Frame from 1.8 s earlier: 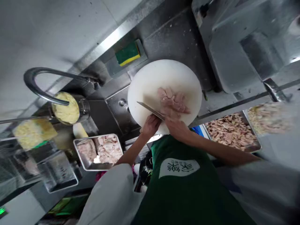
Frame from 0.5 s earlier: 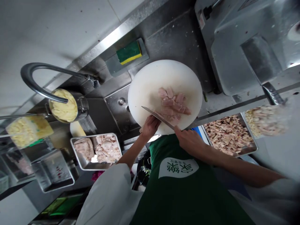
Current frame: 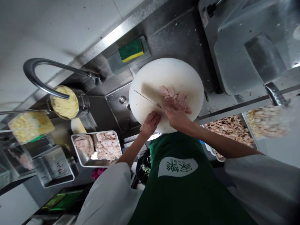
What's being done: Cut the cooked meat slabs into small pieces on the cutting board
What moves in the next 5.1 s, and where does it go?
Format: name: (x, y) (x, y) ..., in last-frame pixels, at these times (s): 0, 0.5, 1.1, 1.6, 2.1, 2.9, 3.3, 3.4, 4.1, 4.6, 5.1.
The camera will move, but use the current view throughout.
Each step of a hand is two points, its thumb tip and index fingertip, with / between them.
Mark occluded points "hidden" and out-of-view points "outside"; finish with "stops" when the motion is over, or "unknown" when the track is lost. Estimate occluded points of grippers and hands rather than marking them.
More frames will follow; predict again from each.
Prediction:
steel kitchen cleaver: (151, 101) (154, 108) (157, 115) (158, 117) (153, 102) (151, 99) (155, 116) (157, 118) (152, 116) (156, 118) (153, 94)
cooked meat slab: (157, 114) (157, 115) (156, 116) (155, 116) (155, 114) (154, 115) (154, 119) stops
left hand: (160, 119)/(161, 117) (160, 120)/(161, 119) (159, 120)/(160, 120) (159, 120)/(159, 120) (157, 120)/(159, 117) (157, 120)/(158, 118) (158, 121)/(158, 120) (158, 121)/(158, 120) (156, 120)/(157, 120) (157, 120)/(157, 120) (156, 126)/(150, 117)

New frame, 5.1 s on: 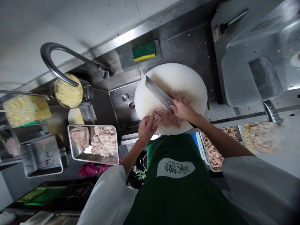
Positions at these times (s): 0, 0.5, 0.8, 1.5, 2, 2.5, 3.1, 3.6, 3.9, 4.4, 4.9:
steel kitchen cleaver: (160, 94) (152, 117) (146, 105) (176, 110) (169, 113) (169, 119) (167, 115) (167, 116) (167, 117) (164, 114) (160, 107)
cooked meat slab: (155, 119) (152, 123) (151, 124) (158, 120) (163, 117) (162, 118) (163, 117) (162, 115) (162, 118) (162, 118) (163, 115)
left hand: (158, 126)/(153, 116) (151, 129)/(147, 123) (151, 130)/(147, 124) (156, 127)/(152, 119) (165, 121)/(168, 117) (166, 120)/(166, 119) stops
right hand: (171, 107)/(172, 104) (167, 132)/(164, 127) (160, 115)/(160, 113) (188, 125)/(189, 120) (184, 131)/(181, 126) (189, 141)/(184, 140) (188, 139)/(183, 136) unknown

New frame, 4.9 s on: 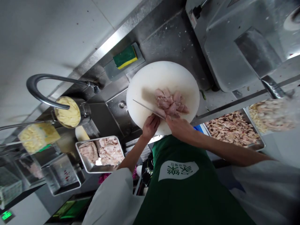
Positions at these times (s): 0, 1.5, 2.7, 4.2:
steel kitchen cleaver: (151, 110) (153, 114) (156, 116) (146, 110)
right hand: (172, 122)/(168, 119) (174, 128)/(170, 124) (179, 132)/(174, 131) (167, 123)/(164, 122)

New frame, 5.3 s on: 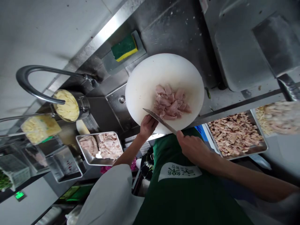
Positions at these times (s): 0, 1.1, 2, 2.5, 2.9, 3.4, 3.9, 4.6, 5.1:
steel kitchen cleaver: (161, 121) (151, 114) (145, 101) (149, 114) (154, 117) (150, 97) (148, 115) (137, 104) (151, 118)
cooked meat slab: (154, 119) (152, 117) (153, 115) (152, 117) (153, 118) (151, 115) (150, 118) (150, 113) (150, 119)
right hand: (177, 134)/(174, 133) (176, 134)/(173, 132) (163, 114)/(161, 110) (174, 133)/(171, 132) (173, 133)/(170, 130) (165, 113)/(164, 111) (174, 134)/(171, 132) (158, 115)/(156, 114) (172, 132)/(169, 131)

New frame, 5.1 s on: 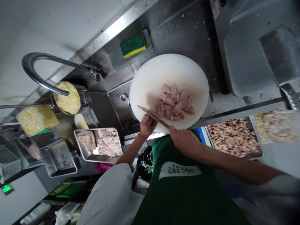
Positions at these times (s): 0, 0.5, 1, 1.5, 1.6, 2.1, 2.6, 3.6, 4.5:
steel kitchen cleaver: (155, 117) (153, 115) (147, 100) (158, 120) (153, 115) (153, 116) (146, 108) (142, 107) (153, 117)
right hand: (175, 132)/(172, 132) (173, 130)/(170, 129) (165, 115)/(162, 113) (174, 133)/(171, 133) (173, 132)/(170, 132) (172, 131)/(169, 130) (166, 121)/(163, 120) (163, 120)/(160, 119) (173, 133)/(170, 133)

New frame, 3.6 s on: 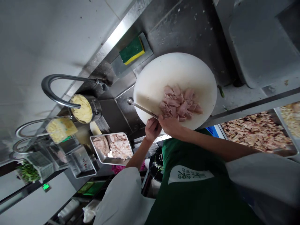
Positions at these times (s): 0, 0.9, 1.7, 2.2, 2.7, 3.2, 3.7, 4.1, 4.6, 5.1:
steel kitchen cleaver: (146, 111) (158, 120) (149, 112) (163, 125) (161, 123) (153, 122) (160, 125) (153, 119) (156, 124) (159, 124)
left hand: (161, 123)/(161, 122) (161, 124)/(160, 125) (160, 124)/(160, 123) (161, 125)/(160, 127) (161, 125)/(160, 125) (161, 126)/(160, 126) (161, 126)/(159, 127) stops
right hand: (168, 122)/(166, 121) (180, 135)/(177, 135) (173, 125)/(171, 122) (186, 139)/(181, 137) (182, 136)/(179, 136) (180, 137)/(176, 134) (181, 139)/(179, 139) (176, 132)/(174, 131) (181, 140)/(178, 138) (180, 138)/(178, 137)

